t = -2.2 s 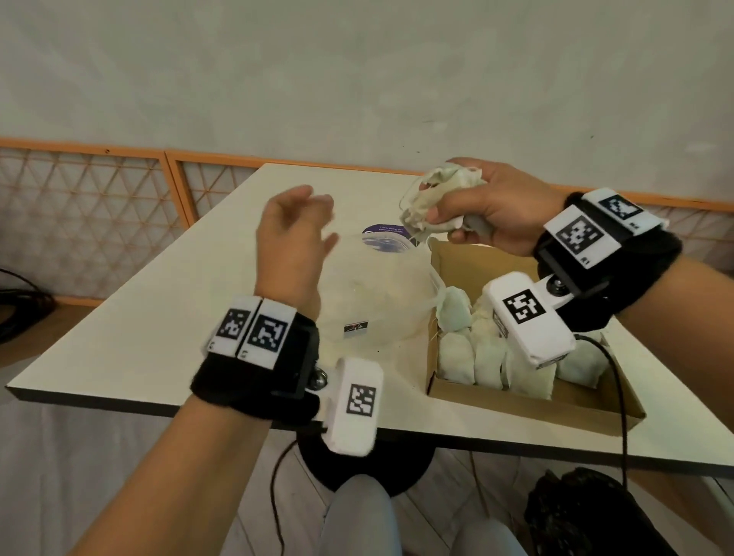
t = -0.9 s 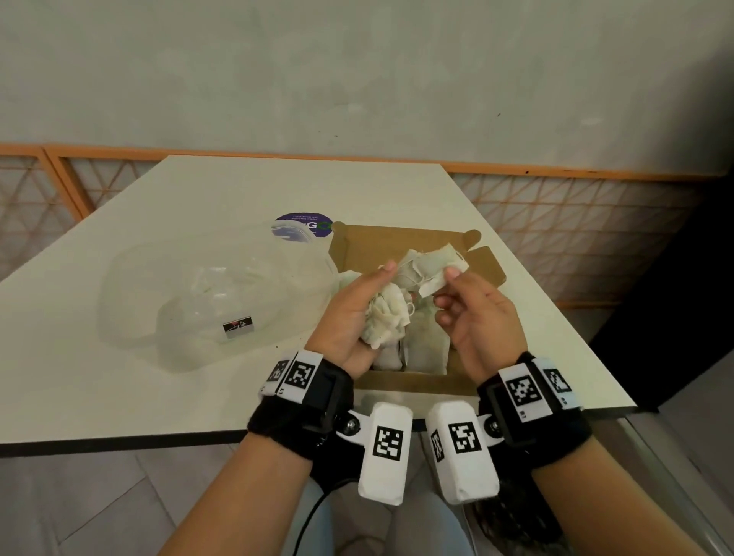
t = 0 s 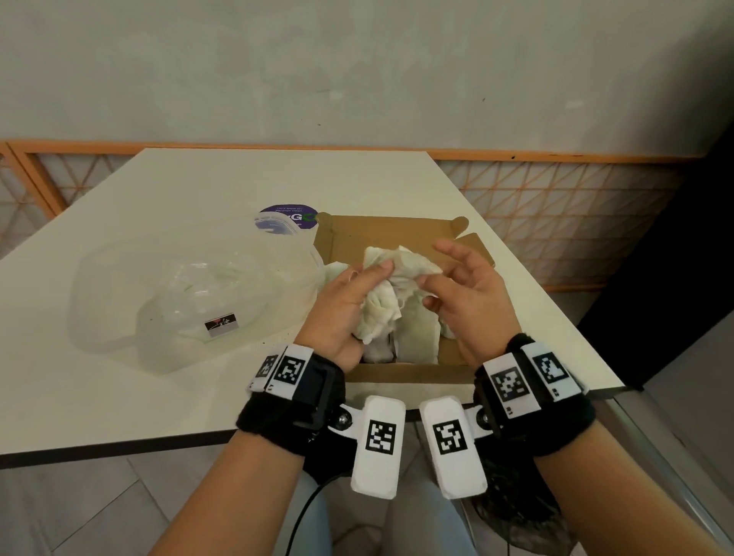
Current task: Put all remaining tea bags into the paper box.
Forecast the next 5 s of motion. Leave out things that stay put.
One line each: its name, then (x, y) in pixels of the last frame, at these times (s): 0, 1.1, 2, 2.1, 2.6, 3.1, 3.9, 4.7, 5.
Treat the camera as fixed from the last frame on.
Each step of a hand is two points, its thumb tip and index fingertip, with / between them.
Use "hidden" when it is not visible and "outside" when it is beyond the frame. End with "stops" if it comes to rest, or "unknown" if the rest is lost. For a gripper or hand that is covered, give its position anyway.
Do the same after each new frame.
bunch of white tea bags: (378, 307) (282, 252) (337, 305) (327, 302) (331, 308) (337, 301) (371, 318) (370, 321) (360, 318)
white tea bag: (413, 266) (441, 261) (397, 262) (412, 255) (463, 319) (462, 331) stops
white tea bag: hidden hidden hidden hidden hidden hidden (399, 267) (412, 249) (455, 249)
left hand: (394, 259)/(400, 266) (239, 191)/(298, 205) (358, 248)/(373, 262) (340, 244)/(360, 256) (343, 249)/(362, 261) (345, 244)/(364, 265) (391, 264)/(408, 270) (387, 279)/(395, 273) (377, 276)/(387, 268)
right hand: (415, 276)/(430, 243) (441, 272)/(439, 277) (403, 245)/(408, 249) (413, 241)/(418, 246) (454, 302)/(453, 297) (460, 289)/(461, 285) (411, 255)/(411, 256) (435, 240)/(425, 244) (474, 234)/(465, 238)

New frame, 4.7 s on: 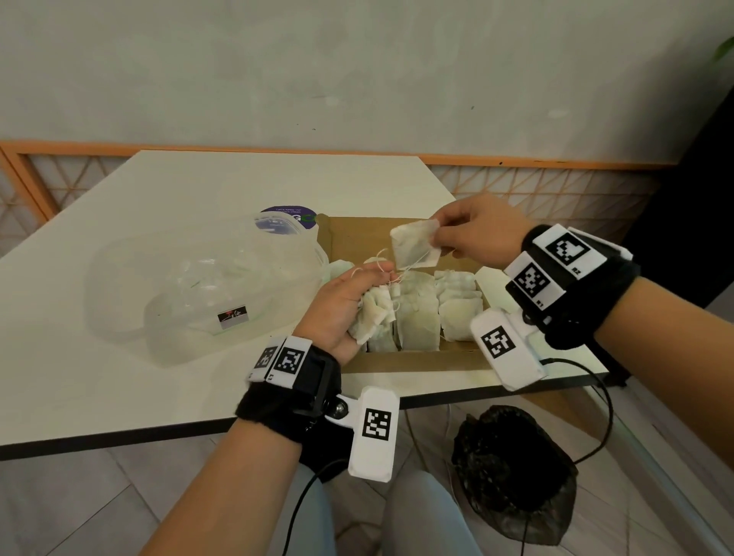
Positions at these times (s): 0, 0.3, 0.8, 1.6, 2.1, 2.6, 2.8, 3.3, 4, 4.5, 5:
bunch of white tea bags: (374, 312) (366, 309) (384, 324) (372, 304) (371, 304) (366, 295) (370, 295) (372, 294) (364, 291) (366, 292) (367, 298)
white tea bag: (414, 244) (453, 245) (411, 272) (463, 290) (462, 326) (459, 327) (461, 331) hidden hidden hidden hidden
white tea bag: hidden hidden hidden hidden hidden hidden hidden (387, 249) (466, 315) (465, 328) (461, 333)
left hand: (390, 273)/(397, 267) (381, 269)/(391, 262) (411, 282)/(412, 285) (385, 258)/(393, 270) (381, 259)/(389, 270) (356, 249)/(378, 261) (357, 251)/(380, 264) (387, 269)/(392, 263) (377, 262)/(379, 263) (377, 263)/(380, 264) (357, 252)/(380, 256)
right hand: (434, 236)/(425, 240) (469, 231)/(461, 236) (409, 247)/(395, 252) (474, 280)/(466, 277) (465, 309)/(455, 305) (461, 315)/(446, 325) (393, 277)/(402, 282) (394, 238)/(401, 239) (463, 298)/(453, 294) (463, 304)/(448, 309) (375, 263)/(394, 275)

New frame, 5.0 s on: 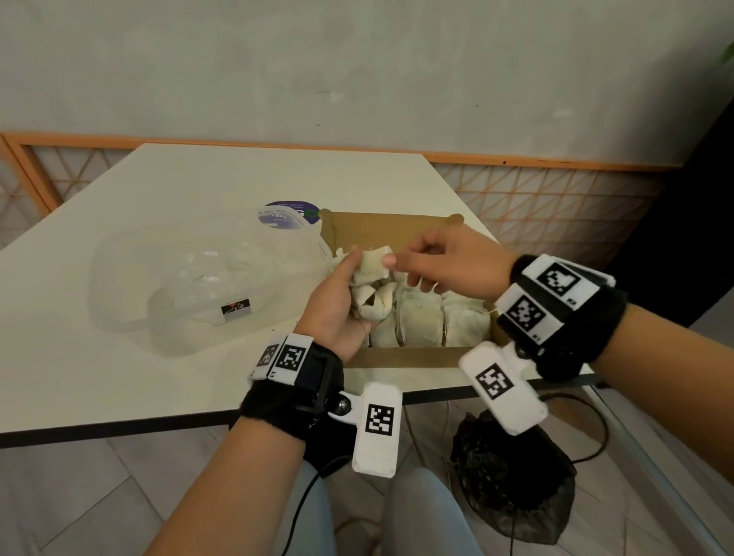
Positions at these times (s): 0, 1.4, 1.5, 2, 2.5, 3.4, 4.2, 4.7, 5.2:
bunch of white tea bags: (370, 293) (368, 288) (369, 289) (370, 289) (372, 288) (356, 280) stops
white tea bag: (373, 264) (411, 249) (411, 251) (423, 312) (422, 327) stops
white tea bag: hidden hidden hidden hidden (386, 324) (383, 332) (385, 332) (396, 272) (486, 328)
left hand: (361, 247)/(384, 252) (398, 269)/(392, 265) (397, 269)/(392, 263) (367, 249)/(378, 252) (360, 244)/(379, 261) (352, 241)/(366, 242) (355, 243)/(367, 243) (383, 249)/(385, 252) (366, 245)/(371, 247)
right hand: (379, 258)/(398, 270) (423, 233)/(417, 235) (420, 240)/(412, 244) (429, 321)/(425, 319) (399, 274)/(414, 265) (427, 294)/(428, 285) (388, 325)/(385, 311) (401, 264)/(408, 262) (474, 317)/(470, 307)

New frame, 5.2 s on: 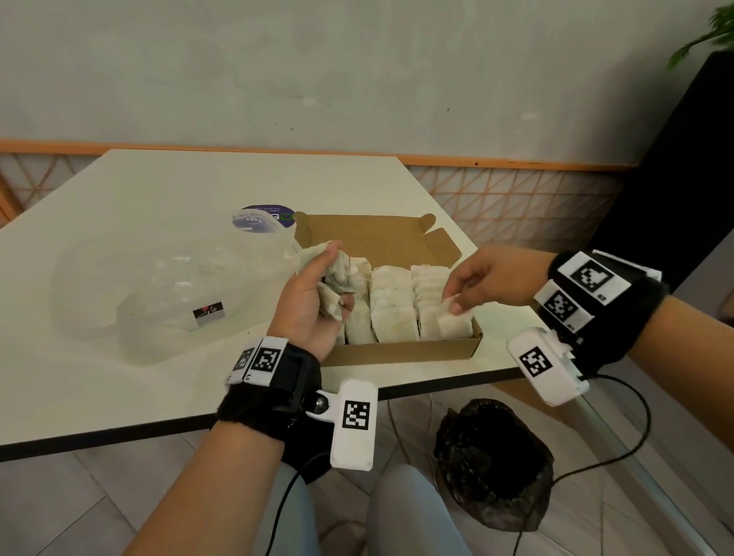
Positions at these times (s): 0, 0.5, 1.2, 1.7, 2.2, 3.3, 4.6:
bunch of white tea bags: (331, 281) (340, 279) (339, 286) (343, 281) (350, 284) (348, 281) (339, 286)
white tea bag: (454, 321) (434, 324) (434, 324) hidden hidden hidden hidden
white tea bag: hidden hidden (378, 259) (379, 267) (393, 265) (386, 269) (435, 322)
left hand: (338, 245)/(343, 247) (328, 250)/(346, 249) (348, 247)/(361, 257) (379, 272)/(381, 266) (388, 281)/(386, 276) (386, 281)/(385, 270) (329, 247)/(345, 252)
right hand: (445, 311)/(441, 302) (418, 272)/(423, 262) (387, 265)/(398, 260) (384, 268)/(386, 275) (402, 261)/(404, 256) (390, 258)/(387, 257) (439, 313)/(425, 322)

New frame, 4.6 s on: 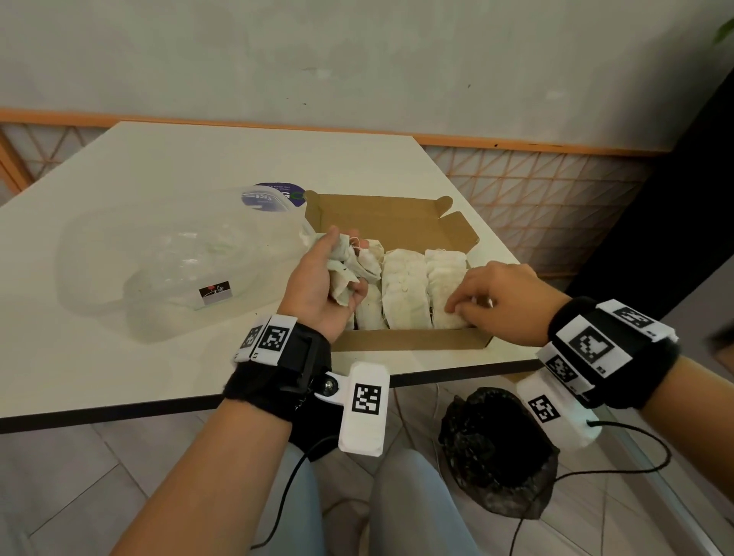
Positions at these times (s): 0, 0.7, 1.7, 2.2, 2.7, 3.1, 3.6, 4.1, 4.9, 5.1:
white tea bag: (450, 310) (453, 307) (378, 306) (393, 288) (403, 337) (380, 327) (382, 308) (410, 315) stops
white tea bag: hidden hidden hidden hidden hidden hidden hidden hidden (389, 269) (389, 295)
left hand: (341, 227)/(358, 233) (349, 234)/(367, 233) (333, 228)/(354, 223) (331, 228)/(349, 220) (332, 229)/(350, 222) (333, 230)/(350, 223) (331, 229)/(349, 223) (331, 230)/(348, 222) (350, 236)/(369, 225) (353, 238)/(374, 229)
right hand: (454, 300)/(439, 310) (441, 306)/(448, 287) (367, 287)/(373, 285) (398, 273)/(397, 272) (397, 327)/(401, 329) (382, 309)/(380, 308) (386, 308)/(370, 278) (389, 292)/(378, 287) (405, 255)/(408, 253) (417, 249)/(422, 249)

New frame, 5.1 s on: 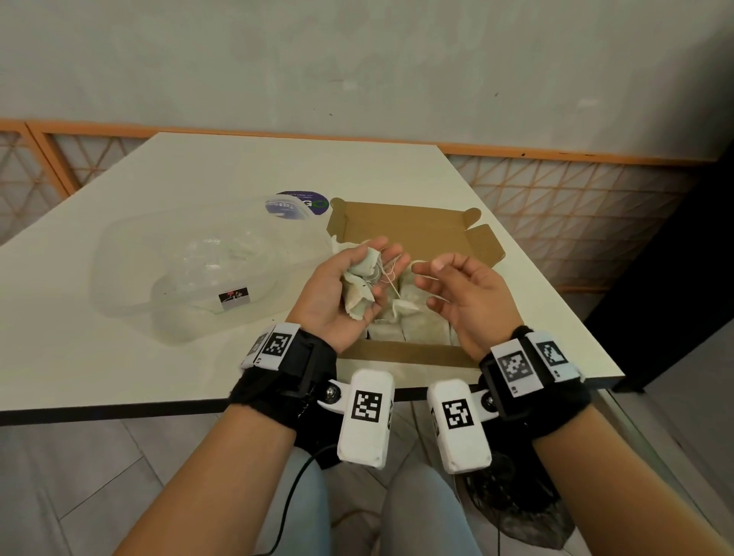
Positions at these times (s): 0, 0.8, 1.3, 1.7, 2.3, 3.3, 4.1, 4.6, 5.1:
bunch of white tea bags: (361, 282) (369, 294) (366, 294) (376, 291) (370, 290) (365, 289) (368, 290) (370, 291) (368, 297)
white tea bag: (403, 307) (417, 250) (411, 271) (420, 272) (475, 328) stops
white tea bag: hidden hidden hidden hidden hidden (415, 256) (421, 277) (416, 279) (412, 264)
left hand: (369, 248)/(390, 240) (404, 252)/(421, 256) (405, 260)/(408, 259) (415, 276)/(420, 270) (395, 255)/(403, 255) (400, 261)/(397, 255) (407, 266)/(411, 261) (401, 267)/(403, 262) (397, 242)/(401, 245)
right hand: (434, 261)/(438, 261) (428, 257)/(418, 255) (417, 264)/(417, 259) (407, 271)/(412, 232) (473, 329)/(467, 315) (417, 242)/(424, 252) (421, 268)/(425, 261) (423, 245)/(426, 245) (415, 239)/(420, 234)

